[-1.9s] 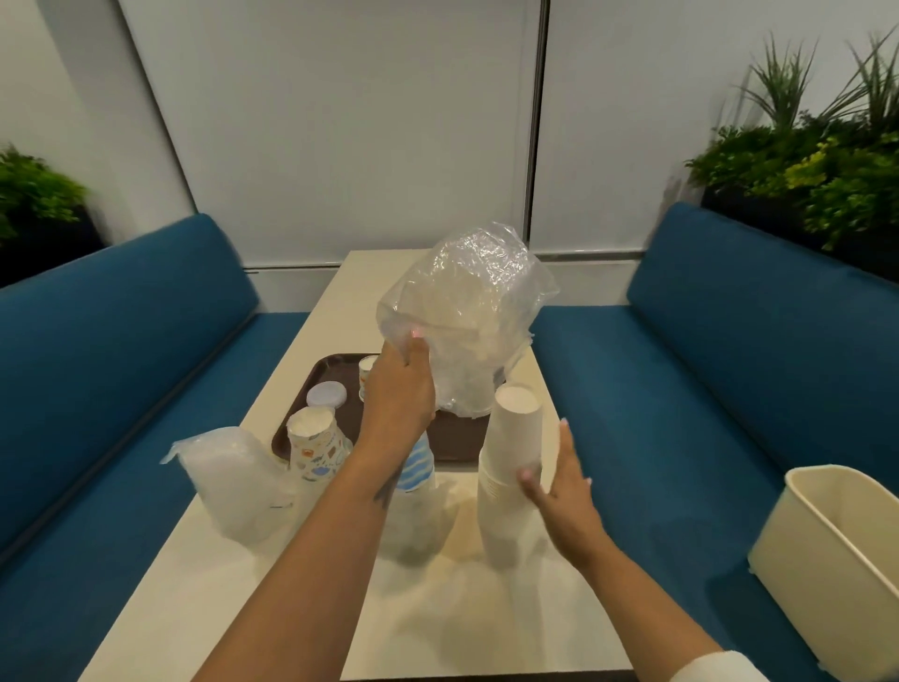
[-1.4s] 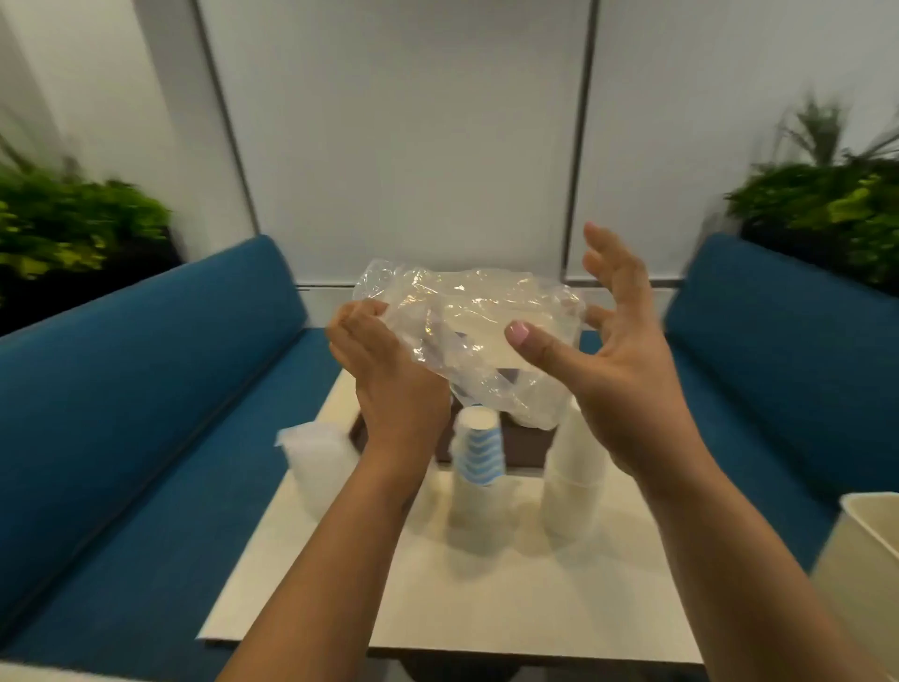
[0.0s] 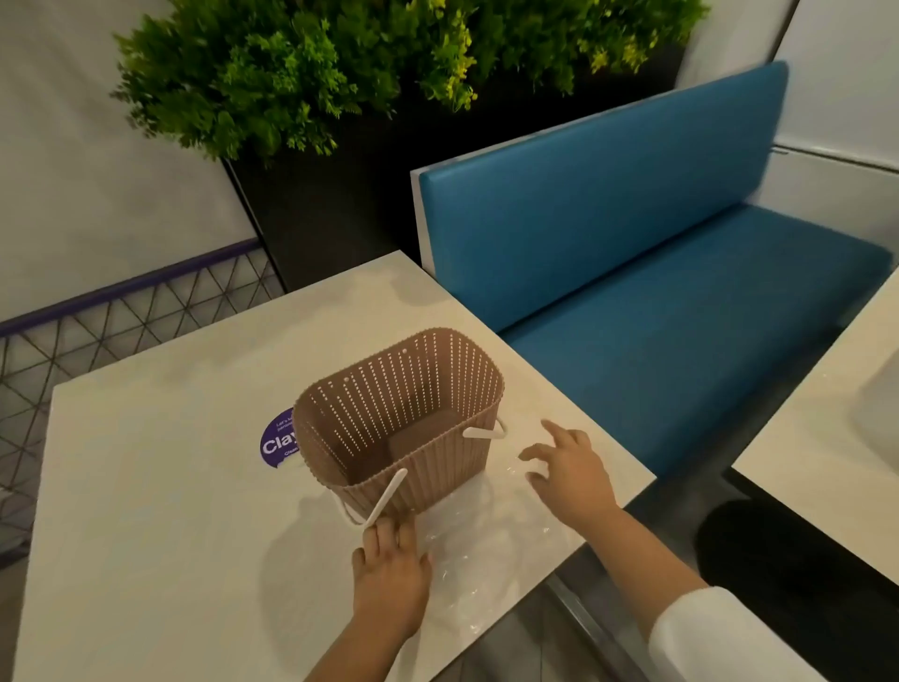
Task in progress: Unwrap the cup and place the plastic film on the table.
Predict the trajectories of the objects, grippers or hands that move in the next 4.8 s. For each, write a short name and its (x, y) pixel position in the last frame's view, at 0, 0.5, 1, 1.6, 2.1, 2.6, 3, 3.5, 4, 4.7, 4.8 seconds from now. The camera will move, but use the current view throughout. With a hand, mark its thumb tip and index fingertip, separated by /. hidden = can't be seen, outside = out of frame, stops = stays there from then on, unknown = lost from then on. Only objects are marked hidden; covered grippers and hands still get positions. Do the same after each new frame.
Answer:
clear glossy plastic bag: (478, 551) (454, 532) (471, 560) stops
left hand: (433, 593)/(408, 538) (426, 556)/(392, 534) (464, 562)/(431, 495) outside/(835, 343) outside outside outside outside outside outside outside
right hand: (526, 468)/(516, 452) (505, 501)/(489, 466) (508, 469)/(510, 420) outside outside outside outside outside outside outside outside

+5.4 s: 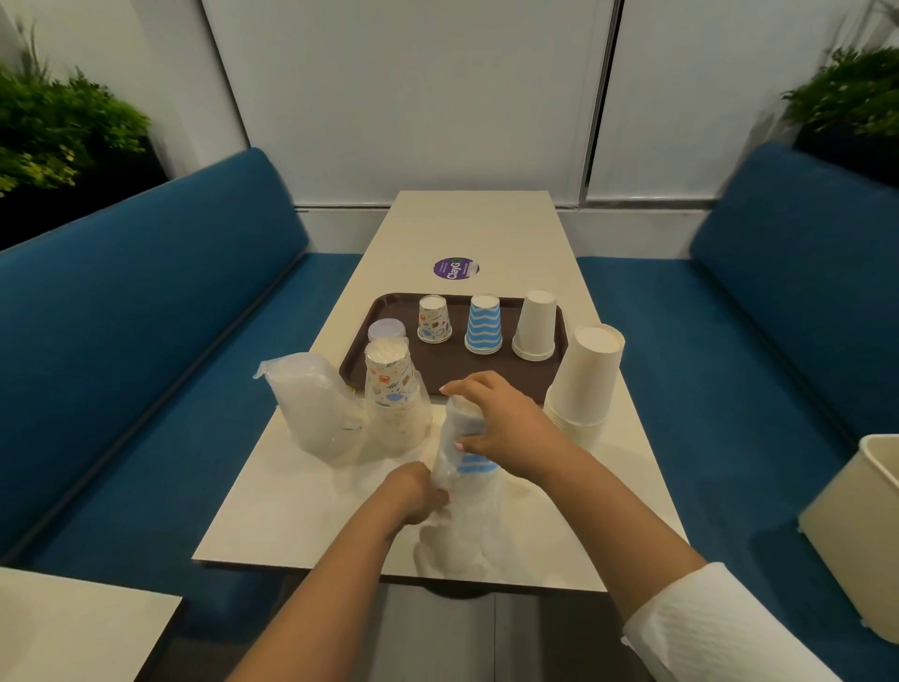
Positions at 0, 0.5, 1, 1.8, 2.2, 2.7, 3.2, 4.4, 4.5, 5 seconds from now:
thin translucent plastic bag with handles: (465, 506) (449, 506) (435, 527) (470, 336) (498, 374) outside outside outside stops
stack of blue wave-patterned cups: (472, 453) (467, 451) (459, 443) (476, 421) (484, 410) stops
left hand: (447, 495)/(433, 490) (426, 479)/(439, 489) (432, 472)/(443, 483) (496, 485)/(472, 441) (456, 460)/(445, 443) (316, 546)/(214, 437) outside outside outside outside
right hand: (454, 441)/(440, 383) (447, 436)/(434, 377) (438, 408)/(423, 384) (526, 238)/(514, 194) (525, 242)/(518, 199) (140, 494)/(74, 500) outside outside outside outside

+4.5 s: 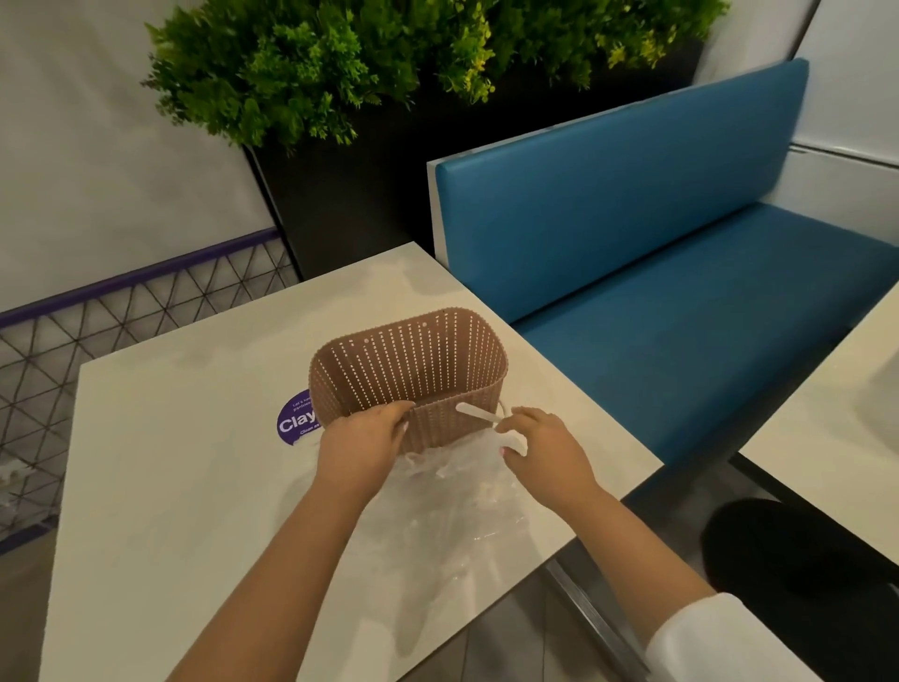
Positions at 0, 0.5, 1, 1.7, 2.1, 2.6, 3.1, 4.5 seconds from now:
brown perforated plastic basket: (409, 381) (377, 374) (364, 359) (413, 366) (413, 366) hidden hidden hidden
left hand: (404, 415)/(409, 392) (375, 385)/(384, 371) (372, 384)/(372, 353) (636, 335)/(659, 281) outside outside outside outside
right hand: (503, 442)/(494, 423) (502, 501)/(459, 459) (503, 455)/(457, 425) (721, 376)/(740, 307) outside outside outside outside

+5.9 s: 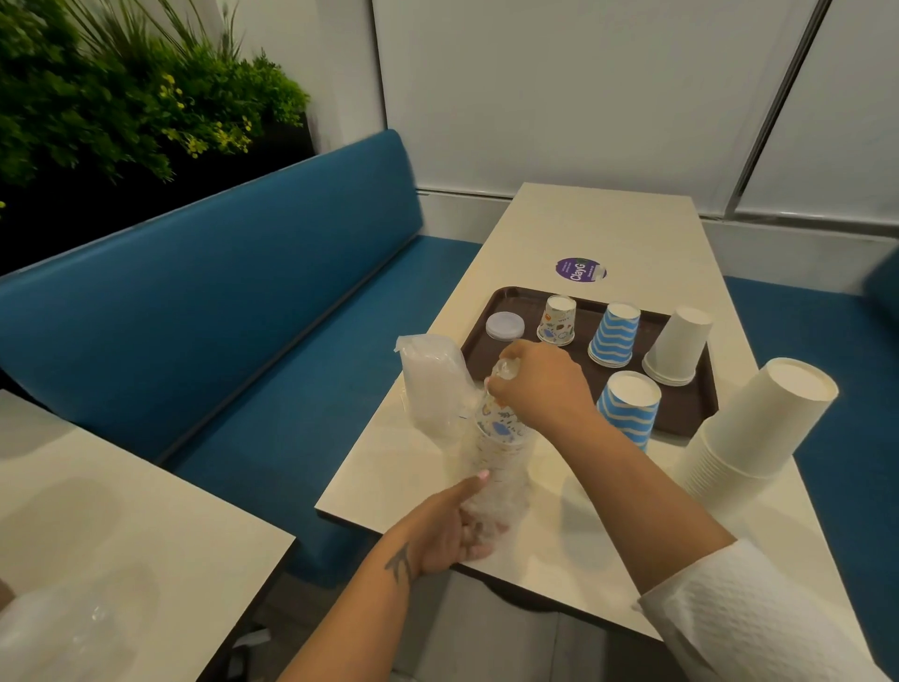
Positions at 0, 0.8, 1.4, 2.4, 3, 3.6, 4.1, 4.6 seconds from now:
thin translucent plastic sleeve: (494, 471) (493, 461) (494, 445) (509, 388) (555, 273) (422, 368) outside outside
stack of colorful printed cups: (499, 443) (501, 440) (498, 435) (495, 431) (505, 416) (513, 408) stops
left hand: (490, 474)/(502, 496) (473, 501)/(473, 471) (516, 486)/(493, 448) (513, 477)/(481, 449) (524, 457)/(489, 420) (403, 469)/(413, 434) (53, 590)/(43, 520) outside
right hand: (491, 378)/(500, 350) (501, 362)/(491, 363) (484, 398)/(481, 372) (563, 303)/(523, 286) (692, 183)/(649, 139) (456, 218)/(444, 155) outside outside

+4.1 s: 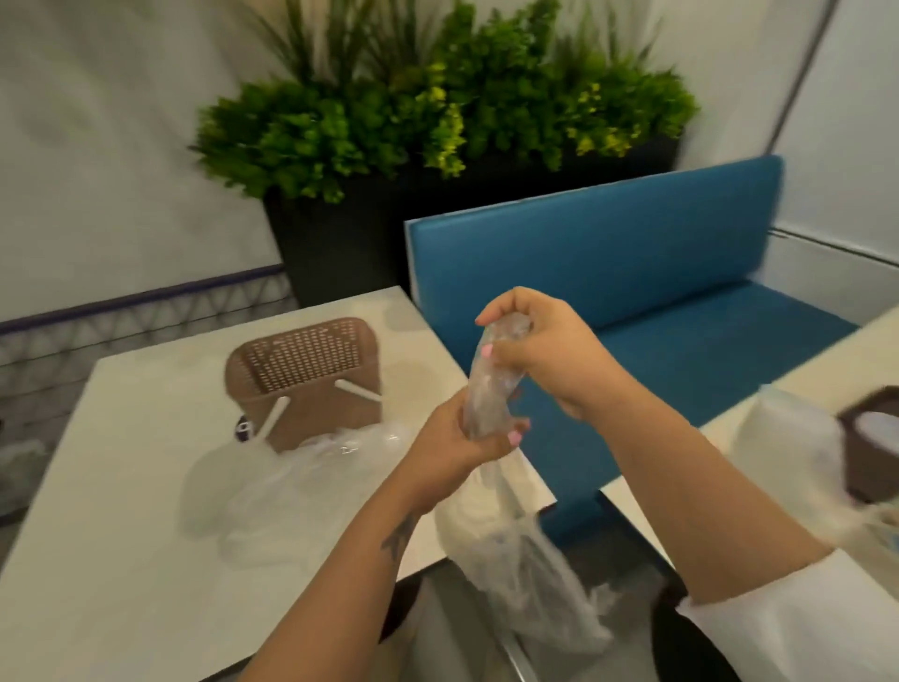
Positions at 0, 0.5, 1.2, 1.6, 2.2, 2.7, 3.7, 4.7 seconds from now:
thin translucent plastic sleeve: (506, 506) (343, 408) (336, 450) stops
clear plastic bag with label: (794, 457) (794, 457) (794, 457) (794, 457) (794, 457) (769, 441) (783, 407) (782, 415)
stack of translucent plastic cups: (789, 457) (789, 457) (789, 457) (789, 457) (789, 457) (772, 443) (790, 404) (797, 408)
left hand: (525, 438)/(516, 389) (285, 450)/(285, 410) (328, 420)/(324, 394) (491, 358)/(487, 323) (696, 421)/(697, 384) (710, 438)/(712, 441) (737, 401)/(755, 423) (735, 394)/(766, 410)
right hand: (493, 353)/(481, 328) (431, 375)/(427, 366) (415, 367)/(418, 362) (553, 324)/(552, 319) (760, 406)/(812, 369) (750, 416)/(803, 395) (793, 368)/(848, 364) (803, 384)/(863, 374)

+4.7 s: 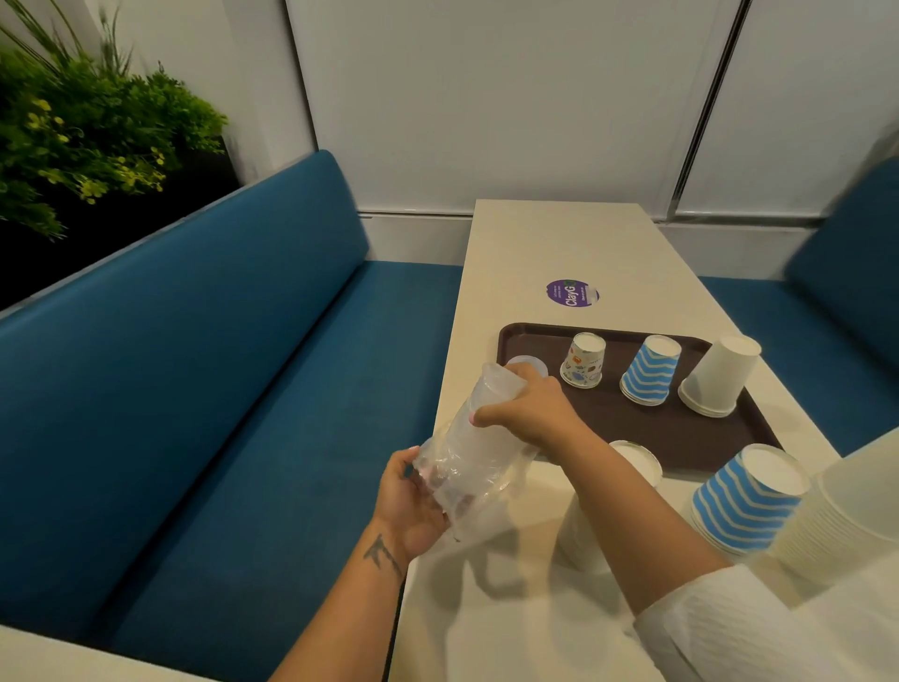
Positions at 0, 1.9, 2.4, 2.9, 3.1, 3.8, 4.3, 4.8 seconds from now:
clear plastic bag with label: (475, 453) (469, 490) (488, 408) (514, 289) (483, 288) outside hidden outside
stack of translucent plastic cups: (480, 439) hidden (486, 476) (494, 471) (497, 475) (497, 475) hidden hidden
right hand: (471, 415)/(497, 370) (529, 421)/(507, 413) (571, 358)/(556, 360) (570, 278)/(593, 251) (548, 269)/(554, 233) outside outside outside

